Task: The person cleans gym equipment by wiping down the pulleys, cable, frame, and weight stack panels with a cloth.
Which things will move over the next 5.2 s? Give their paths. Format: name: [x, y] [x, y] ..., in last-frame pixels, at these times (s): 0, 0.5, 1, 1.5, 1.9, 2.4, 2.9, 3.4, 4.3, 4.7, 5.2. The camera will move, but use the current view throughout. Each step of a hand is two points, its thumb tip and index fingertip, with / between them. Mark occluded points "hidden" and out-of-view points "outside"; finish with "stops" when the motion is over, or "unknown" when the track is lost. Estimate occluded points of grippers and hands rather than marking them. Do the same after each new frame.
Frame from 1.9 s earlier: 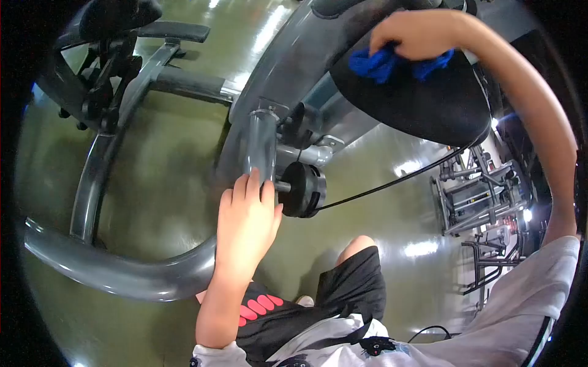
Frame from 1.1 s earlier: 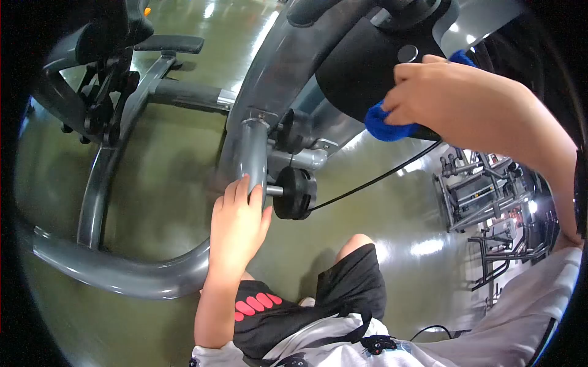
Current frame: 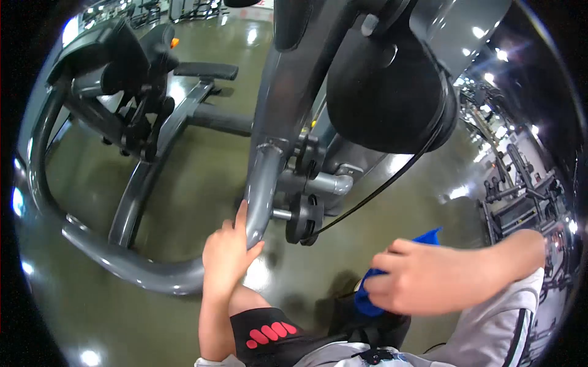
blue cleaning cloth: [375, 292] [353, 203] [337, 167] [316, 220] [333, 193] [316, 235] [300, 250] [321, 203] [319, 197] [312, 215] [322, 208]
left hand: [258, 248]/[241, 204] [263, 246]/[247, 204] [314, 243]/[295, 207] [316, 228]/[300, 196] [310, 231]/[298, 197] [330, 229]/[286, 196] [332, 228]/[286, 196] [334, 230]/[288, 195] [315, 233]/[299, 198] [313, 234]/[296, 209] [313, 239]/[286, 215]
right hand: [399, 301]/[397, 296] [357, 193]/[342, 202] [344, 164]/[331, 158] [322, 224]/[323, 221] [336, 195]/[339, 183] [320, 236]/[319, 237] [311, 251]/[307, 248] [317, 215]/[326, 206] [325, 187]/[319, 181] [326, 222]/[314, 211] [323, 194]/[313, 188]

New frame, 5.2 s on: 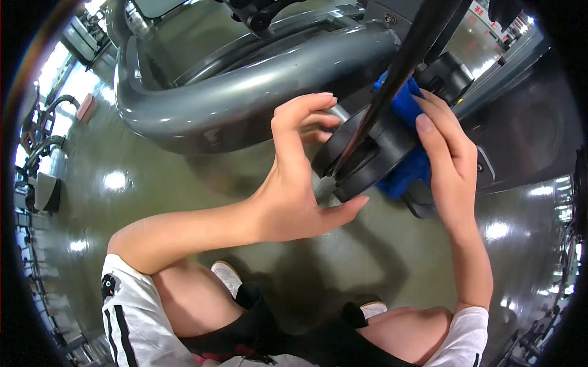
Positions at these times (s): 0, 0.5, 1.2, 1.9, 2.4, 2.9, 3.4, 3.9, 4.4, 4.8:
blue cleaning cloth: [406, 147] [395, 134] outside [357, 194] [365, 130] [425, 118] [415, 147] [319, 125] [390, 113] [337, 100]
left hand: [352, 195]/[320, 90] [353, 199]/[322, 97] [306, 148]/[313, 128] [314, 122]/[334, 107] [286, 110]/[300, 92] [292, 114]/[303, 99] [245, 82]/[249, 57] [236, 74]/[237, 52] [243, 90]/[246, 68] [236, 82]/[236, 59]
right hand: [424, 116]/[412, 101] [401, 128]/[393, 106] unknown

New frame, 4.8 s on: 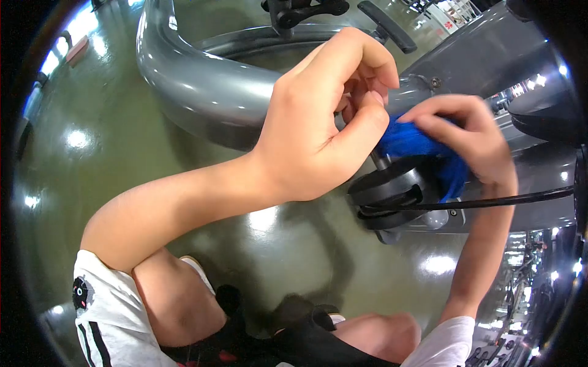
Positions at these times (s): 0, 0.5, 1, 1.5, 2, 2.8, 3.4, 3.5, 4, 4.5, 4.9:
blue cleaning cloth: [418, 145] [408, 124] [468, 157] [473, 206] [489, 178] [442, 171] [440, 170] [411, 187] [468, 162] [431, 202] [496, 150]
left hand: [369, 94]/[382, 76] [368, 85]/[382, 64] [387, 114]/[400, 104] [401, 269]/[407, 270] [420, 228]/[420, 228] [408, 216]/[404, 216] [410, 222]/[407, 217] [410, 223]/[406, 216] [409, 233]/[405, 217] [412, 224]/[404, 222] [415, 219]/[405, 222]
right hand: [418, 123]/[409, 122] [416, 124]/[405, 110] [489, 135]/[475, 112] [492, 175]/[484, 152] [505, 160]/[507, 145] [436, 190]/[442, 180] [428, 179]/[452, 164] [408, 192]/[428, 169] [471, 160]/[488, 144] [447, 186]/[448, 170] [488, 167]/[494, 151]

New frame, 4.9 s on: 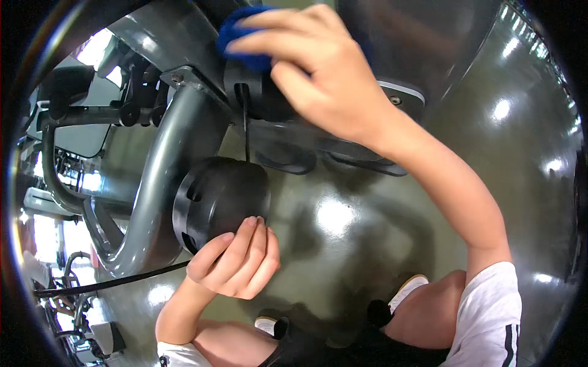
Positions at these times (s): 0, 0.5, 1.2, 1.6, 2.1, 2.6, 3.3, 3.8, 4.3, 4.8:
blue cleaning cloth: [250, 39] [300, 67] [313, 123] [331, 129] [335, 138] [373, 124] [337, 138] [344, 148] [326, 149] [304, 131]
left hand: [257, 240]/[263, 241] [258, 239]/[262, 237] [284, 266]/[290, 260] [305, 272]/[310, 265] [308, 277]/[313, 270] [310, 274]/[316, 267] [329, 267]/[340, 242] [321, 146]/[328, 153] [297, 140]/[295, 140] [253, 124]/[260, 126]
right hand: [281, 61]/[253, 42] [288, 33]/[278, 25] [320, 138]/[311, 108] [344, 139]/[333, 115] [313, 128]/[322, 101] [342, 147]/[313, 123] [336, 134]/[338, 105] [352, 112]/[333, 98] [306, 128]/[321, 107] [312, 132]/[320, 106]

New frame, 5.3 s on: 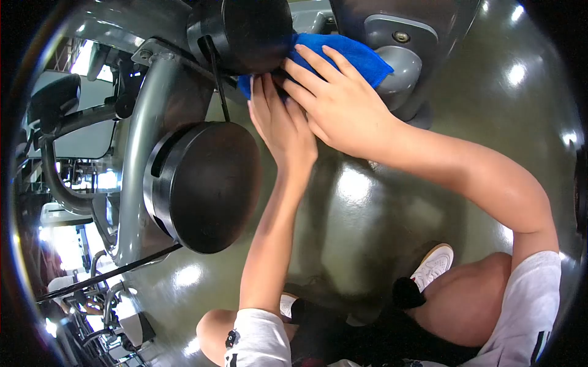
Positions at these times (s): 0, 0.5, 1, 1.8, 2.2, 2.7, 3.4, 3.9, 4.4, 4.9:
blue cleaning cloth: [326, 60] [306, 67] [293, 72] [308, 68] [317, 70] [375, 72] [300, 83] [369, 114] [330, 79] [345, 67]
left hand: [290, 97]/[269, 74] [295, 74]/[274, 73] [293, 79]/[257, 73] [328, 113]/[324, 96] [373, 122]/[334, 98] [429, 151]/[389, 103] [312, 99]/[315, 89] [355, 122]/[367, 115] [337, 120]/[334, 103] [371, 119]/[343, 82]
right hand: [306, 106]/[292, 79] [321, 88]/[314, 45] [305, 65]/[309, 52] [329, 114]/[309, 90] [345, 117]/[330, 91] [450, 69]/[425, 64] [330, 110]/[327, 102] [356, 142]/[352, 135] [338, 135]/[336, 124] [375, 88]/[374, 52]

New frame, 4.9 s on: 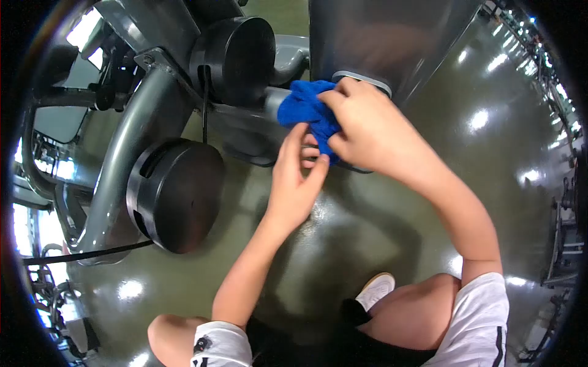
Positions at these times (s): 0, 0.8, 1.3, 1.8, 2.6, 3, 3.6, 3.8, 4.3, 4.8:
blue cleaning cloth: [310, 112] [410, 100] [320, 78] [408, 86] [331, 102] [345, 165] [411, 159] [395, 125] [358, 160] [364, 82]
left hand: [323, 159]/[305, 124] [308, 186]/[312, 164] [364, 247]/[369, 256] [387, 278]/[404, 274] [383, 256]/[386, 262] [313, 182]/[313, 181] [290, 167]/[297, 154] [320, 155]/[334, 134] [335, 153]/[347, 120] [327, 156]/[310, 117]
right hand: [330, 134]/[336, 103] [413, 114]/[428, 89] [330, 107]/[320, 76] [424, 97]/[436, 71] [343, 132]/[322, 107] [331, 177]/[352, 157] [409, 166]/[424, 146] [380, 145]/[401, 111] [341, 166]/[364, 155] [337, 130]/[354, 93]

